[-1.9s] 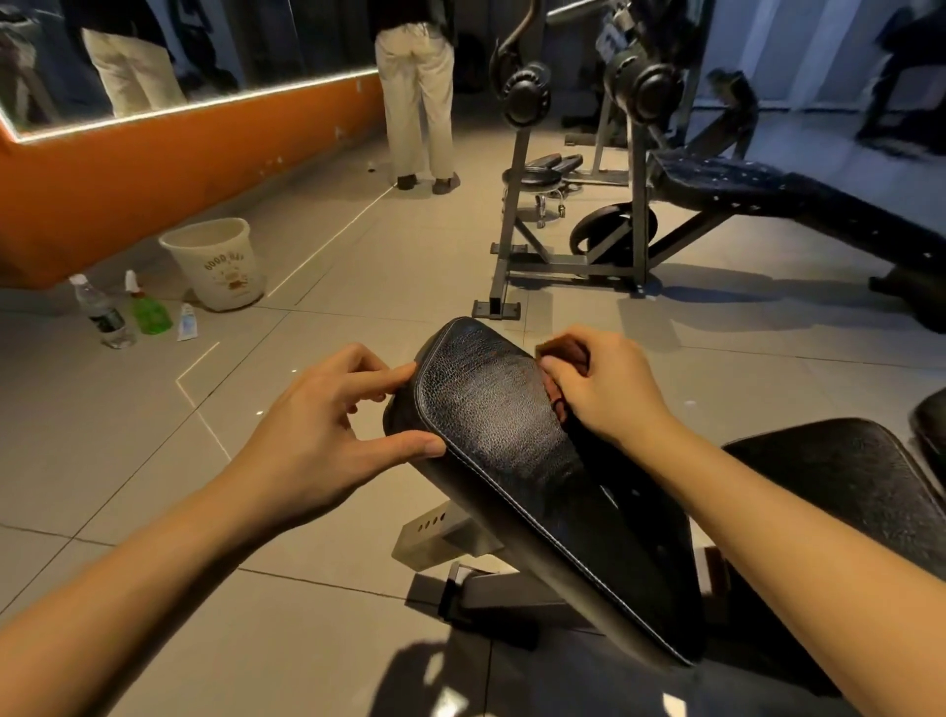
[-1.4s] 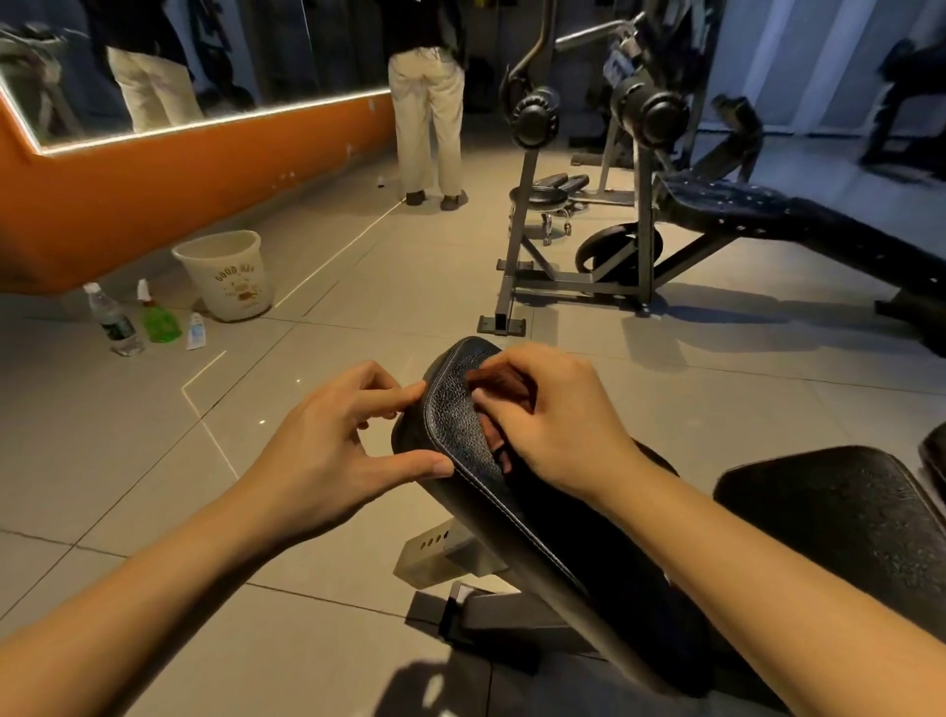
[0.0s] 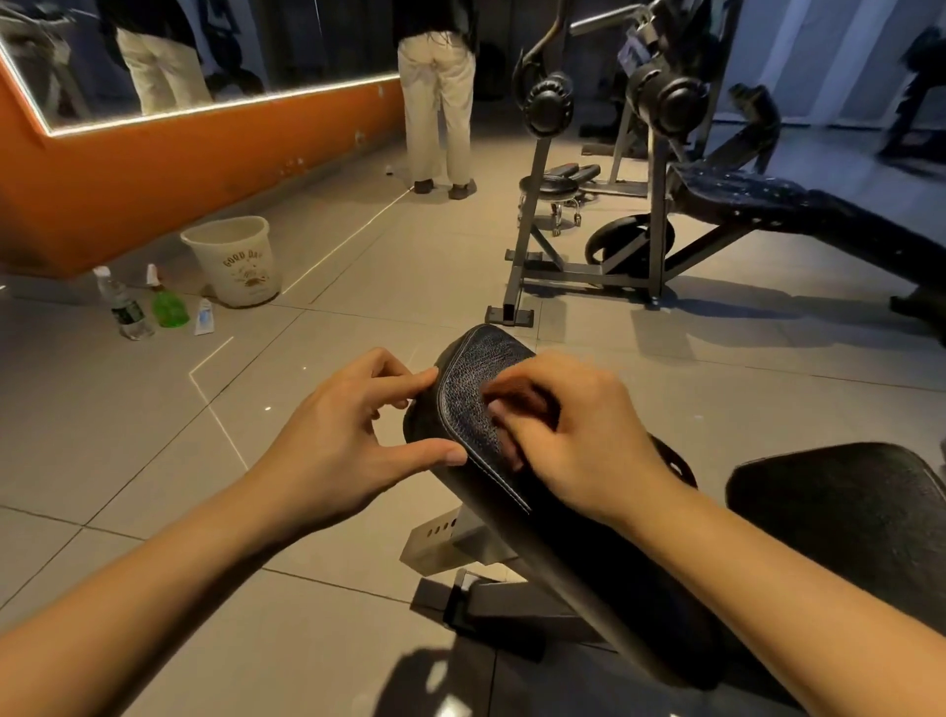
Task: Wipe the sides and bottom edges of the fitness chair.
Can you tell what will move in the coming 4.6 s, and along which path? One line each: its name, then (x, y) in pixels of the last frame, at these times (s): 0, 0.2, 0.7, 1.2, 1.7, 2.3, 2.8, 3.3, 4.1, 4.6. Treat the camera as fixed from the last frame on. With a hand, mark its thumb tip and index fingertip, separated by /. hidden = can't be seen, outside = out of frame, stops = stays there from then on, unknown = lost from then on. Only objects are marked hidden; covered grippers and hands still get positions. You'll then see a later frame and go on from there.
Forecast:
reddish cleaning cloth: (507, 439) (564, 411) (545, 400) (478, 457) (537, 380) (521, 418) (515, 465) (565, 398) (535, 374) (478, 405)
right hand: (499, 411)/(488, 395) (549, 371)/(548, 367) (538, 371)/(535, 367) (458, 408)/(442, 384) (526, 347)/(518, 336) (516, 401)/(502, 376) (509, 433)/(483, 404) (557, 369)/(546, 369) (529, 348)/(517, 335) (471, 378)/(443, 356)

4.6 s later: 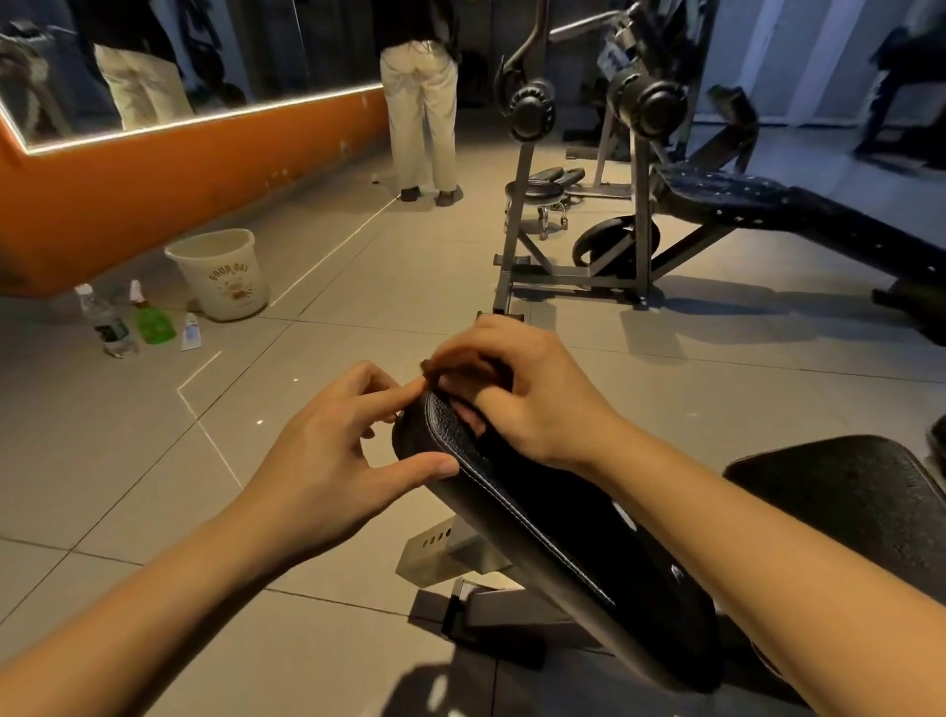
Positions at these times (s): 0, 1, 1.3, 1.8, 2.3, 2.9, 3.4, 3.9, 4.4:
reddish cleaning cloth: (467, 412) (491, 441) (545, 400) (509, 463) (507, 451) (604, 427) (567, 457) (543, 482) (627, 456)
right hand: (459, 385)/(430, 365) (481, 409)/(462, 388) (541, 374)/(533, 371) (497, 419)/(492, 411) (496, 415)/(486, 395) (604, 403)/(604, 407) (556, 425)/(558, 443) (527, 439)/(528, 449) (616, 421)/(620, 436)

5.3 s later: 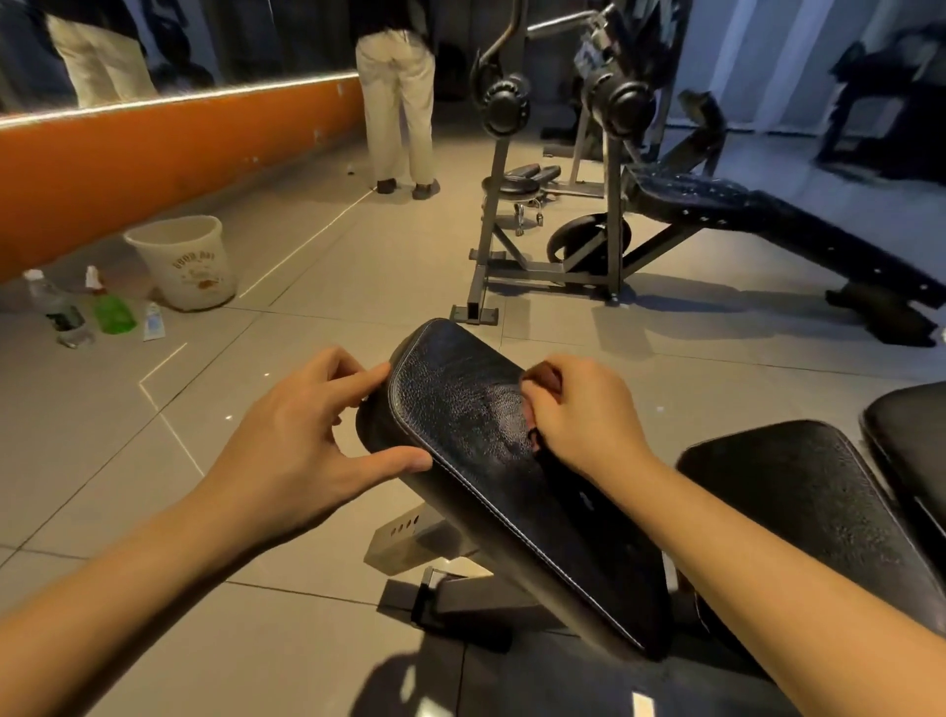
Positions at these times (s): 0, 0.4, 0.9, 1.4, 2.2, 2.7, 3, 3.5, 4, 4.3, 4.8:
reddish cleaning cloth: (531, 420) (572, 416) (533, 417) (476, 469) (543, 457) (534, 471) (613, 470) (612, 467) (612, 454) (549, 503) (579, 451)
left hand: (426, 462)/(411, 364) (427, 458)/(408, 363) (430, 460)/(414, 362) (430, 463)/(417, 362) (435, 458)/(410, 366) (436, 454)/(404, 360) (438, 461)/(407, 360) (442, 450)/(407, 371) (448, 463)/(407, 364) (449, 474)/(403, 360) (452, 475)/(403, 357)
right hand: (522, 384)/(526, 402) (572, 392)/(582, 404) (529, 396)/(532, 401) (464, 429)/(455, 417) (537, 422)/(535, 419) (528, 434)/(526, 441) (607, 440)/(608, 448) (608, 449)/(607, 447) (613, 441)/(606, 432) (556, 478)/(528, 459) (584, 437)/(566, 431)

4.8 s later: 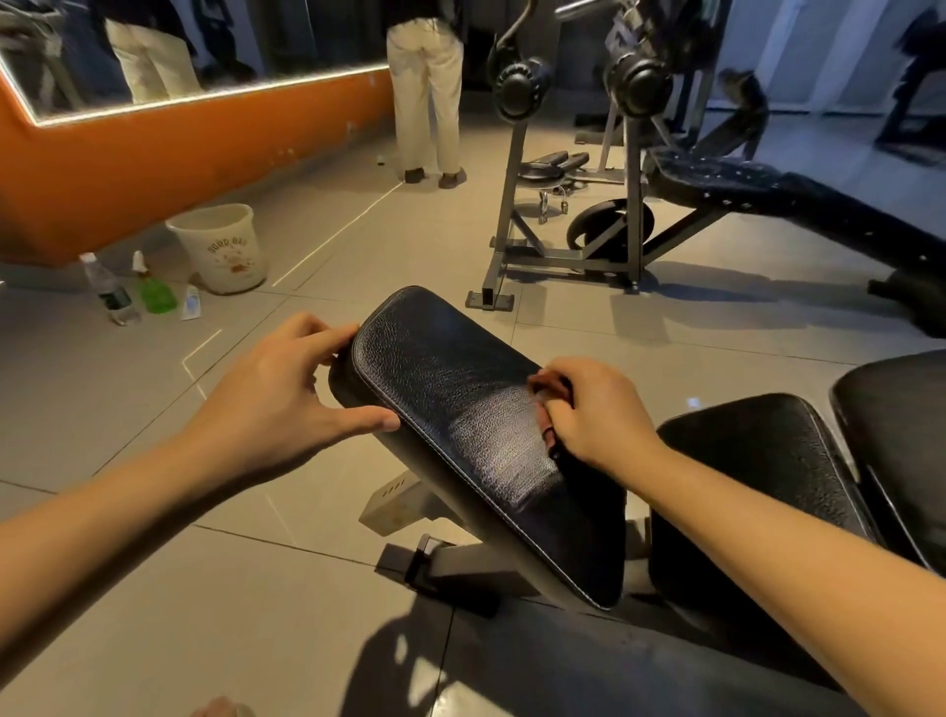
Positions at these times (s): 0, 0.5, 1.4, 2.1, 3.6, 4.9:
reddish cleaning cloth: (545, 415) (564, 408) (570, 416) (510, 501) (569, 403) (575, 414)
left hand: (397, 417)/(372, 317) (399, 419)/(371, 317) (399, 415)/(372, 316) (401, 415)/(373, 321) (410, 428)/(371, 321) (423, 434)/(374, 323)
right hand: (551, 402)/(534, 396) (562, 388)/(553, 388) (570, 409)/(559, 405) (512, 486)/(497, 486) (568, 398)/(565, 402) (568, 397)/(572, 397)

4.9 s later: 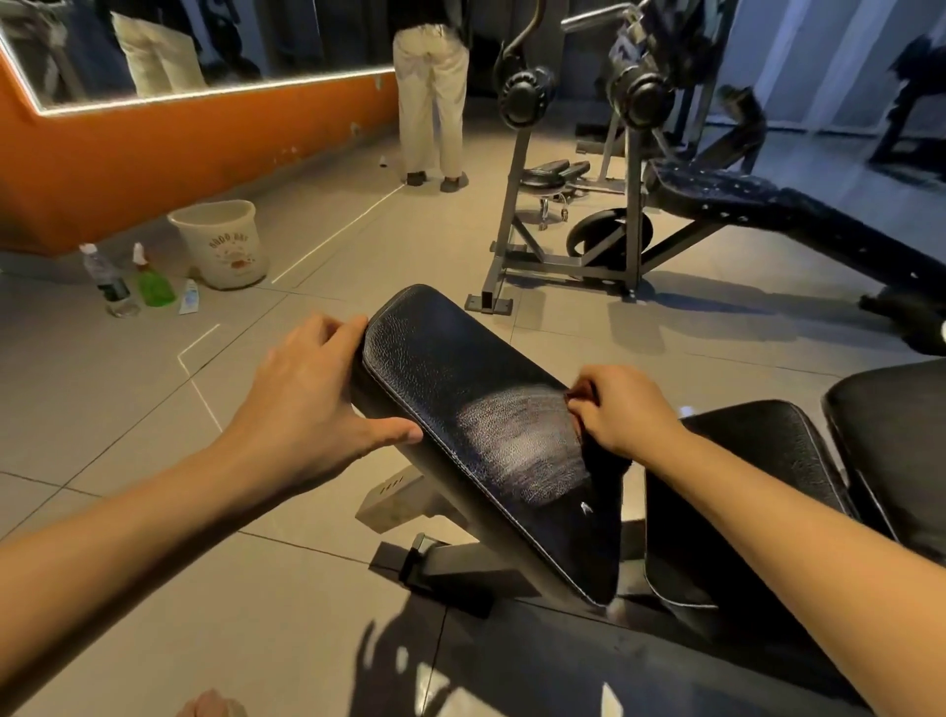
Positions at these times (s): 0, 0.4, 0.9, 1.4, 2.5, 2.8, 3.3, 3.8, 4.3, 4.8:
reddish cleaning cloth: (575, 415) (575, 422) (583, 434) (563, 409) (513, 451) (575, 425) (521, 423) (496, 436) (514, 469) (583, 484)
left hand: (428, 429)/(382, 319) (425, 428)/(383, 312) (426, 427)/(382, 307) (425, 429)/(382, 309) (423, 425)/(387, 307) (423, 428)/(385, 308) (423, 426)/(390, 307) (425, 425)/(395, 306) (444, 459)/(424, 330) (443, 478)/(434, 379)
right hand: (569, 398)/(572, 398) (566, 402)/(569, 402) (581, 407)/(584, 414) (559, 401)/(562, 404) (497, 412)/(493, 401) (570, 409)/(574, 411) (506, 426)/(502, 415) (486, 441)/(478, 426) (498, 434)/(496, 427) (567, 446)/(574, 447)

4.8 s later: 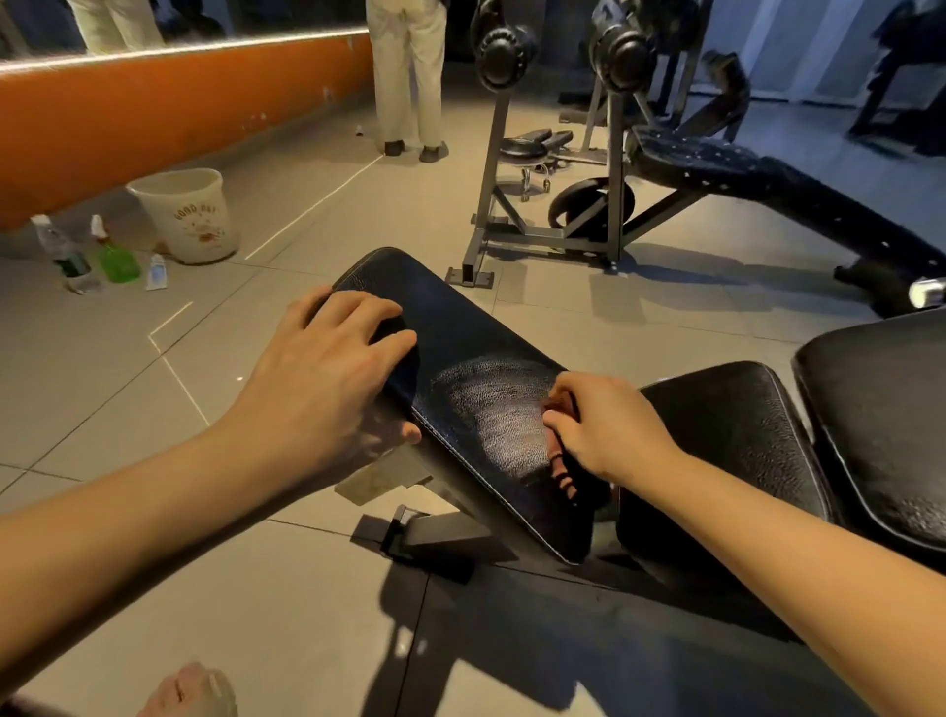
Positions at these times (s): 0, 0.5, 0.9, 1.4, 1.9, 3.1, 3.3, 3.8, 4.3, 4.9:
reddish cleaning cloth: (559, 448) (562, 442) (531, 505) (518, 485) (570, 442) (533, 416) (558, 416) (582, 417) (567, 420) (481, 474)
right hand: (543, 411)/(550, 412) (557, 438)/(559, 440) (520, 466)/(529, 468) (491, 431)/(494, 426) (558, 396)/(560, 398) (515, 380)/(520, 384) (544, 373)/(547, 374) (575, 380)/(578, 387) (558, 390)/(562, 395) (466, 426)/(469, 423)

